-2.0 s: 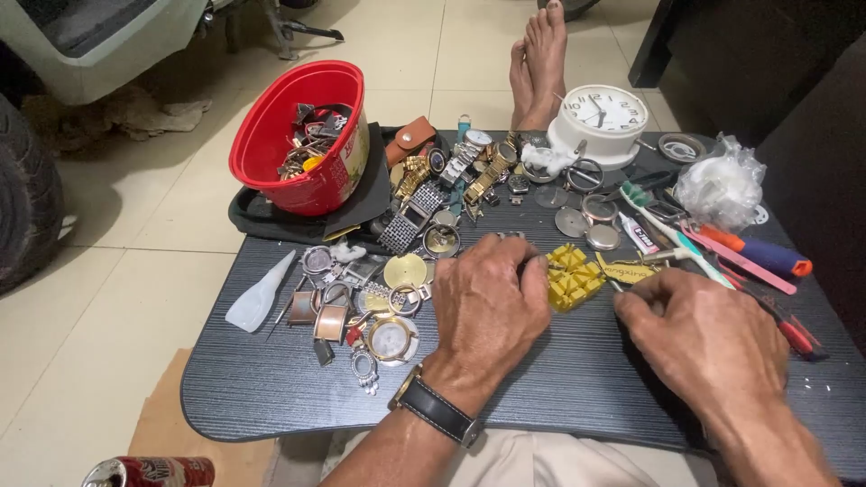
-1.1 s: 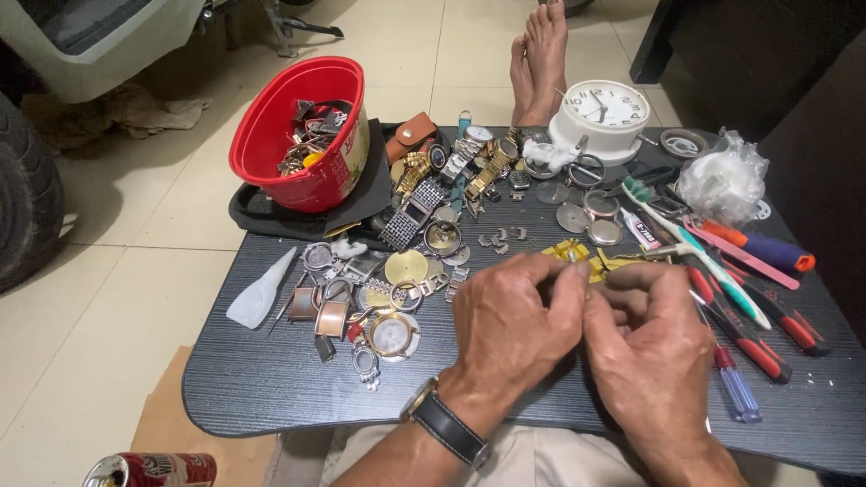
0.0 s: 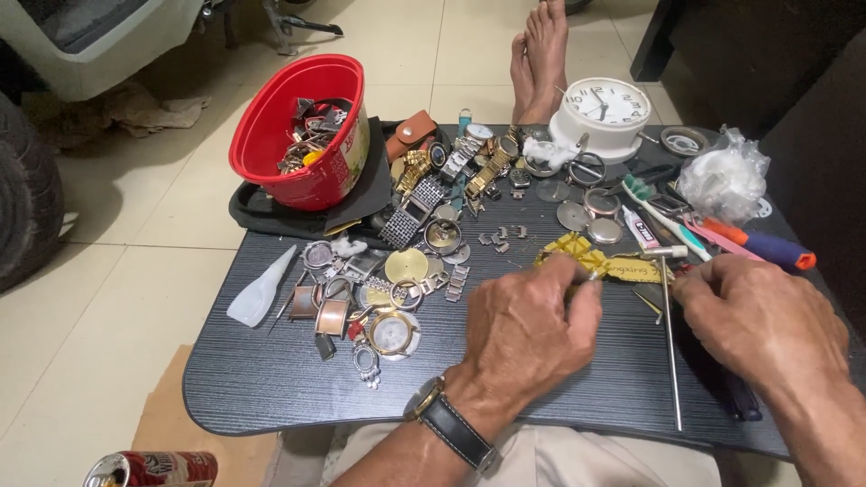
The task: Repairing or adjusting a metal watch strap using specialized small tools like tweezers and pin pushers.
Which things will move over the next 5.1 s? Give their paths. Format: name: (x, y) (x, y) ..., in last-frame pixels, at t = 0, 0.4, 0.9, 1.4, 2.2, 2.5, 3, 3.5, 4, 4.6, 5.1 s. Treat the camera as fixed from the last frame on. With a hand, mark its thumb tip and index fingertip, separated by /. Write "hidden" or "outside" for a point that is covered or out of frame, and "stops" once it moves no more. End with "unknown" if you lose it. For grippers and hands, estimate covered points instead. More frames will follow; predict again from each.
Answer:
small watchmaker's hammer: (667, 291) (667, 291) (667, 291) (667, 291) (667, 291) (667, 291) (661, 286) (663, 267) (611, 248) (599, 238) (604, 219)
metal pin punch: (593, 276) (586, 268) (577, 258) (569, 248) (556, 254) (556, 251) (560, 256) stops
left hand: (587, 284)/(577, 292) (593, 302)/(584, 307) (594, 295)/(603, 259) (552, 270)/(561, 266) (542, 268)/(547, 265) (542, 273)/(547, 263) (543, 279)/(551, 267) (547, 283)/(549, 272) (552, 283)/(552, 281) (547, 283)/(550, 279) (545, 281)/(551, 278)
right hand: (691, 286)/(704, 310) (717, 272)/(735, 270) (641, 288)/(636, 274) (666, 280)/(693, 285) (607, 277)/(603, 261) (654, 285)/(672, 282) (671, 301)/(687, 280) (674, 294)/(678, 261) (617, 266)/(619, 261) (611, 259)/(607, 255) (617, 244)/(617, 254)

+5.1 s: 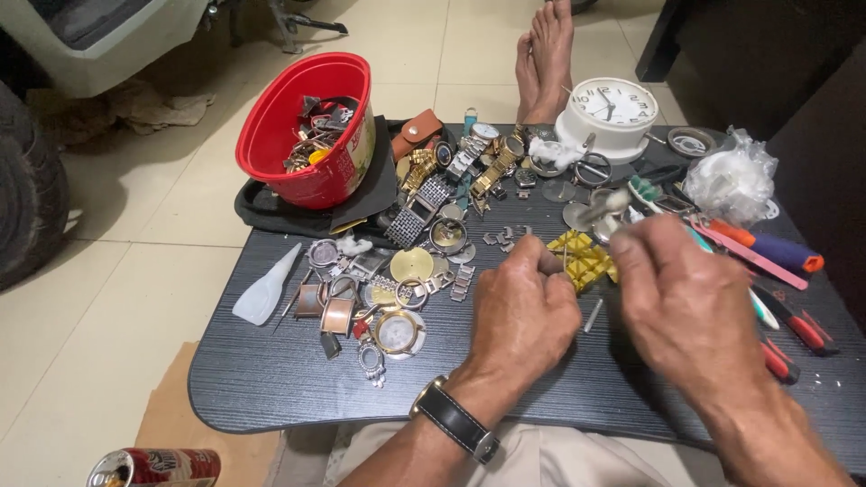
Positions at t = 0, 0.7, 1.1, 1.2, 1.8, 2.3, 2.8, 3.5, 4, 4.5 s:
yellow watch band holder block: (582, 260) (582, 260) (582, 260) (582, 260) (582, 260) (582, 260) (582, 260) (571, 249) (562, 251) (559, 241)
small watchmaker's hammer: (612, 219) (637, 200) (628, 215) (629, 212) (636, 192) (616, 225) (662, 232) hidden hidden hidden
left hand: (551, 280)/(558, 277) (555, 282)/(560, 282) (556, 284)/(561, 283) (555, 283)/(560, 282) (553, 284)/(558, 281) (552, 281)/(558, 280) (564, 278)/(566, 271) (551, 275)/(549, 237) (547, 276)/(537, 232) (540, 264)/(528, 227)
right hand: (625, 244)/(625, 254) (649, 234)/(649, 245) (637, 242)/(640, 249) (639, 242)/(641, 246) (643, 225)/(646, 227) (629, 250)/(636, 275) (663, 258)/(672, 254) (577, 279)/(593, 266) (584, 287)/(592, 266) (577, 288)/(573, 272)

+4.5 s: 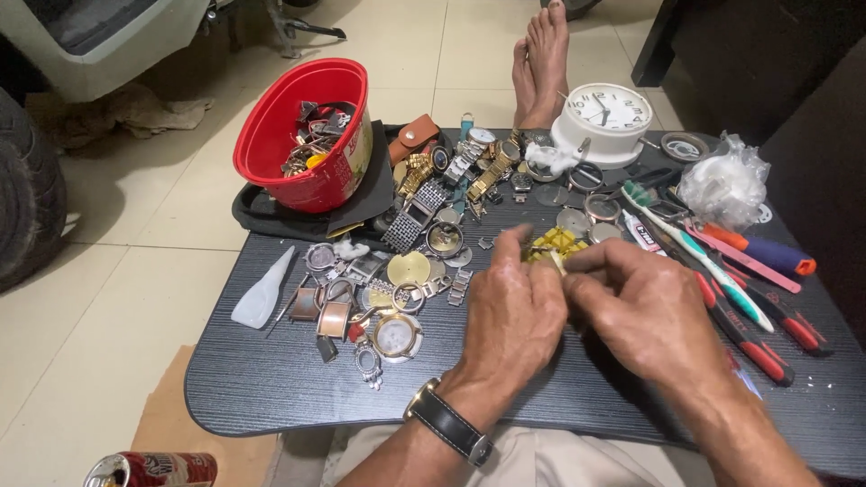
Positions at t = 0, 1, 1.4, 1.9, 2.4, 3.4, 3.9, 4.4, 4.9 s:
yellow watch band holder block: (558, 245) (572, 255) (569, 253) (571, 263) (571, 248) stops
short metal watch strap piece: (540, 252) hidden hidden (570, 245) (572, 249) (579, 252) stops
left hand: (539, 268)/(527, 231) (550, 241)/(539, 239) (540, 226)/(545, 233) (545, 235)/(557, 223) (548, 246)/(549, 216) (557, 252)/(549, 219) (555, 249)/(540, 217) stops
right hand: (576, 292)/(572, 276) (575, 276)/(582, 256) (574, 276)/(578, 255) (589, 257)/(581, 253) (588, 258)/(578, 265) (588, 260)/(578, 270) (587, 265)/(577, 274) (575, 272)/(576, 272) (578, 276)/(573, 274)

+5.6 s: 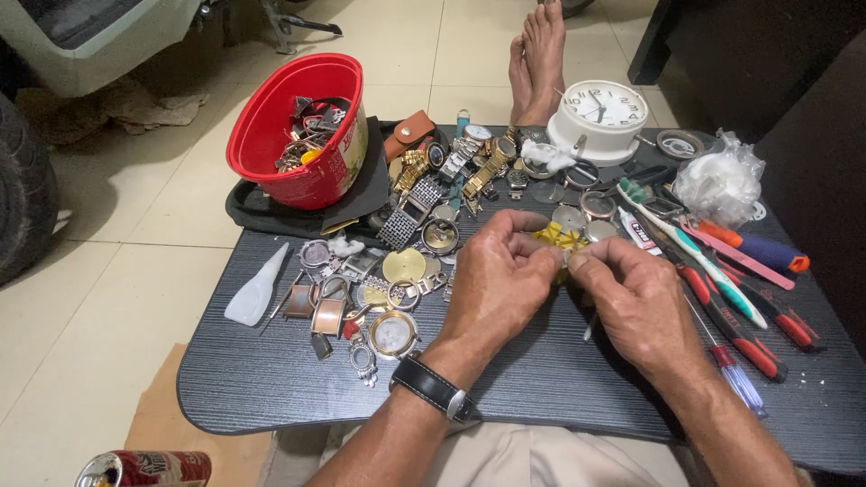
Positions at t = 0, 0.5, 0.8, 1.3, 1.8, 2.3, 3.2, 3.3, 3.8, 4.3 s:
small watchmaker's hammer: (717, 381) (717, 381) (717, 381) (717, 381) (717, 381) (717, 381) (717, 381) (705, 365) (632, 267) (677, 268)
short metal watch strap piece: (566, 258) (557, 256) (557, 256) (561, 257) (557, 261) (563, 258) (535, 233) (539, 232) (531, 228) (519, 206)
left hand: (551, 257)/(540, 229) (538, 252)/(523, 220) (535, 253)/(522, 221) (545, 256)/(524, 223) (540, 258)/(527, 225) (550, 255)/(552, 253) (530, 230)/(538, 231) (534, 229)/(542, 231) (530, 228)/(536, 226) (512, 208)/(517, 204)
right hand: (574, 267)/(567, 274) (561, 273)/(554, 273) (555, 279)/(557, 272) (556, 278)/(563, 259) (560, 278)/(564, 263) (562, 270)/(565, 251) (601, 255)/(606, 242) (618, 254)/(619, 244) (649, 295)/(668, 306) (649, 298)/(668, 287)

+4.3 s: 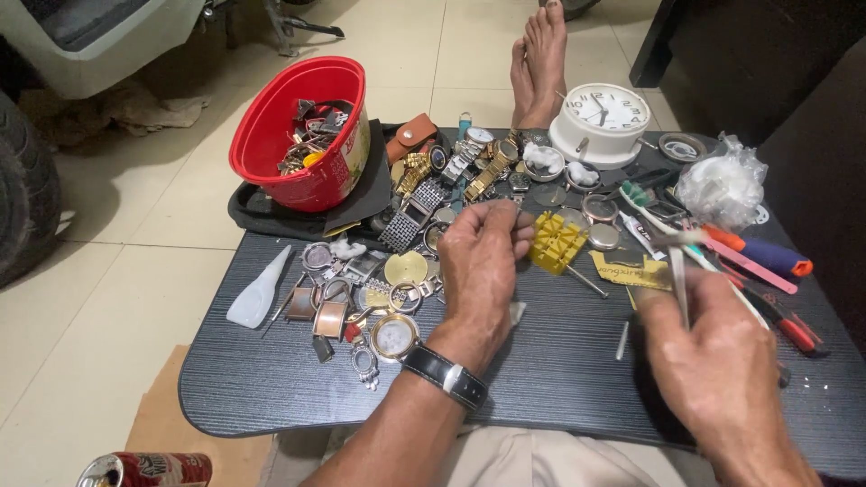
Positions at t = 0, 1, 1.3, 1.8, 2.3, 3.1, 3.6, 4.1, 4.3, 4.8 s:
small watchmaker's hammer: (678, 271) (597, 236) (573, 229) (558, 222) (578, 197) (602, 176) (589, 228) (591, 236) (596, 236) (605, 234)
short metal watch strap piece: (520, 208) (526, 227) (520, 226) (522, 226) (521, 226) (521, 226) (551, 240) (559, 246) stops
left hand: (512, 210)/(518, 207) (517, 222)/(530, 224) (509, 222)/(521, 219) (508, 225)/(525, 221) (508, 216)/(518, 222) (504, 225)/(520, 218) (540, 224)/(545, 230) (554, 242)/(561, 243) (548, 237)/(563, 240) (564, 274)/(554, 221)
right hand: (650, 300)/(670, 289) (586, 257)/(578, 261) (569, 252)/(553, 260) (556, 254)/(548, 268) (565, 229)/(555, 242) (593, 219)/(580, 242) (571, 227)/(564, 245) (572, 235)/(564, 256) (579, 238)/(568, 258) (587, 235)/(579, 252)

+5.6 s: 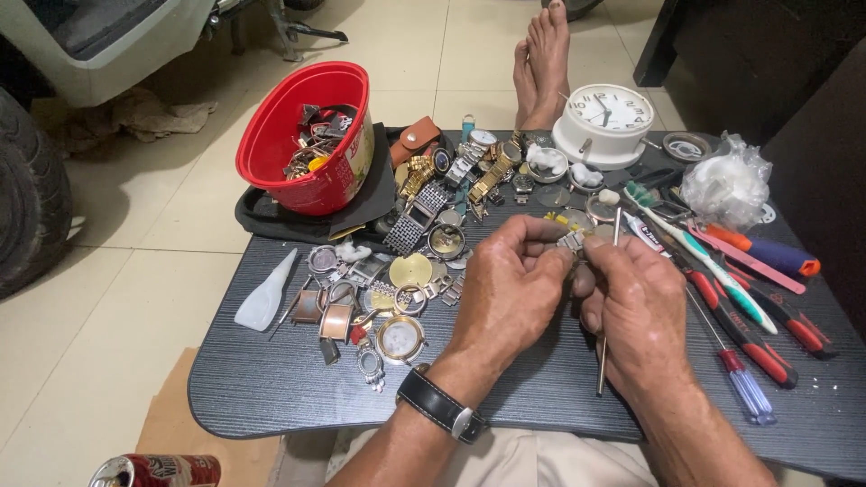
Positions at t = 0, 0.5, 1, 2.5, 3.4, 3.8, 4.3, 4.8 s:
yellow watch band holder block: (559, 221) (559, 221) (559, 221) (559, 221) (559, 221) (568, 241) (582, 215) (617, 202)
small watchmaker's hammer: (617, 233) (618, 235) (600, 237) (606, 234) (613, 219) (617, 226) (650, 209) (695, 207)
short metal watch strap piece: (570, 242) (572, 240) (561, 240) (569, 243) (567, 244) (547, 226) (519, 209) (527, 228)
left hand: (560, 259)/(562, 237) (564, 258)/(574, 238) (554, 246)/(554, 246) (559, 253)/(561, 246) (558, 255)/(558, 250) (544, 239)/(547, 227) (522, 223)/(519, 213) (531, 235)/(528, 203)
right hand: (595, 238)/(591, 255) (603, 236)/(588, 251) (600, 264)/(590, 278) (609, 264)/(609, 271) (611, 243)/(619, 308) (576, 253)/(611, 218) (586, 233)/(614, 205) (631, 210)/(644, 208)

